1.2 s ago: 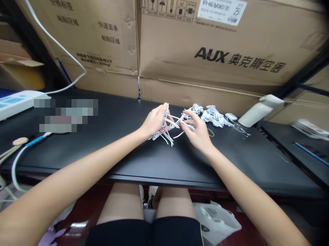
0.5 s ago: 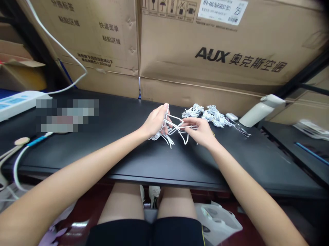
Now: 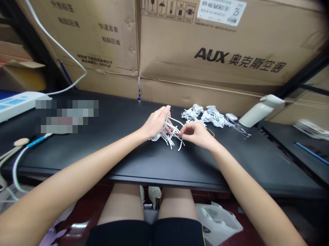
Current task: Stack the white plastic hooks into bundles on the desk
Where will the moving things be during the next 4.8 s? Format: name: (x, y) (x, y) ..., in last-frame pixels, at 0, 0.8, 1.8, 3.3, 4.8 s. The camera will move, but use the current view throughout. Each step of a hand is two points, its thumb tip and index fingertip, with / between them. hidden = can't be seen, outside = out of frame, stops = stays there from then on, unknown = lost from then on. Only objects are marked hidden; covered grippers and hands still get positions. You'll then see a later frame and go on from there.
white plastic hook: hidden hidden (190, 124) (202, 125) (190, 128)
left hand: (171, 106)/(170, 117) (177, 113)/(173, 124) (180, 117)/(178, 130) (180, 116)/(174, 129) (175, 109)/(176, 115)
right hand: (181, 137)/(180, 137) (177, 137)/(176, 141) (182, 124)/(185, 126) (197, 121)/(200, 117) (184, 120)/(184, 112)

